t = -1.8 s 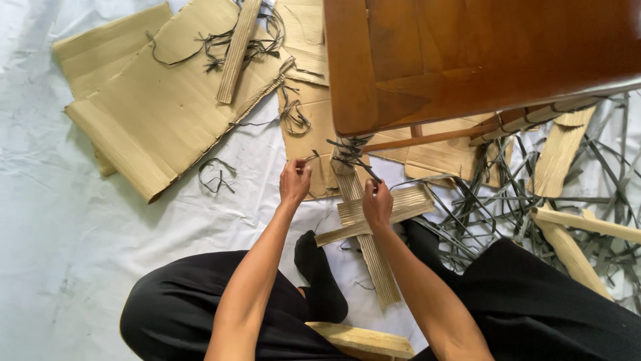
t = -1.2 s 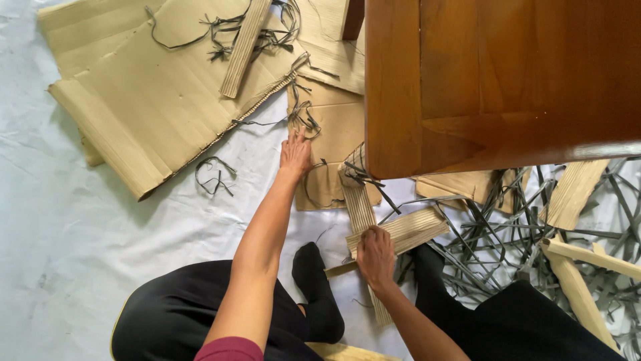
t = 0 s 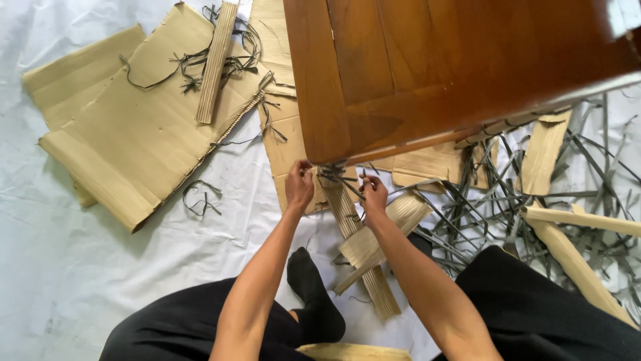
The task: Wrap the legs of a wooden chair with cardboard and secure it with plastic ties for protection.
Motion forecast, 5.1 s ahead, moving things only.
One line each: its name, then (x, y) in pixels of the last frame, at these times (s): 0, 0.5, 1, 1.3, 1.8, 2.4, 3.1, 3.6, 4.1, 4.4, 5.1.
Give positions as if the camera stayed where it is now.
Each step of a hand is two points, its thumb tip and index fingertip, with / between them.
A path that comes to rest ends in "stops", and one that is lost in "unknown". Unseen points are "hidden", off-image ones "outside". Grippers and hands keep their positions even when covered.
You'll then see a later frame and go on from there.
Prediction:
dark plastic tie: (335, 172) (328, 190) (319, 210) (323, 208) (322, 207) (321, 208) (321, 211) (320, 203) (320, 202) (320, 199) (325, 196)
left hand: (308, 170)/(309, 163) (321, 163)/(325, 149) (301, 190)/(302, 189) (313, 204)/(313, 202) (313, 206)/(315, 204) (314, 206)/(315, 204) (325, 212)/(325, 210) (321, 204)/(318, 205) (319, 199)/(318, 194) (316, 201)/(315, 199) (321, 196)/(323, 190)
right hand: (365, 178)/(360, 177) (340, 174)/(337, 165) (347, 200)/(347, 198) (333, 205)/(332, 200) (332, 203)/(332, 197) (332, 205)/(331, 199) (326, 204)/(321, 193) (325, 207)/(320, 195) (324, 204)/(321, 194) (326, 198)/(325, 190) (328, 199)/(328, 189)

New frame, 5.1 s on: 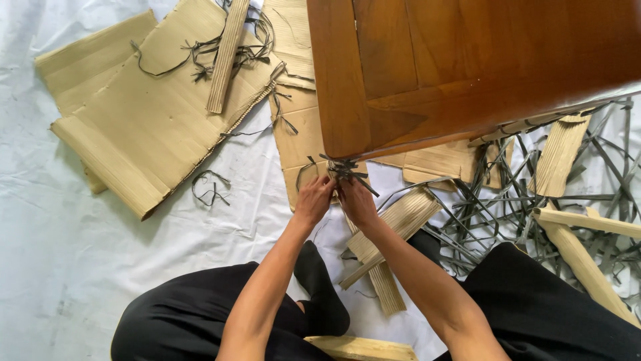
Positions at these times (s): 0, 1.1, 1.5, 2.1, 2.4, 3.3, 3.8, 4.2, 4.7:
dark plastic tie: (335, 187) (336, 186) (338, 174) (339, 175) (339, 175) (338, 181) (340, 181) (339, 178) (353, 197)
left hand: (331, 187)/(333, 181) (321, 172)/(320, 173) (316, 164)/(313, 168) (325, 165)/(322, 166) (330, 171)/(325, 164) (335, 174)/(336, 178) (337, 177)/(334, 175) (332, 172)/(328, 172) (317, 193)/(308, 182)
right hand: (338, 190)/(338, 179) (351, 180)/(347, 182) (358, 174)/(357, 177) (349, 176)/(349, 177) (350, 175)/(350, 174) (343, 177)/(339, 183) (345, 176)/(339, 180) (347, 174)/(343, 177) (349, 198)/(349, 197)

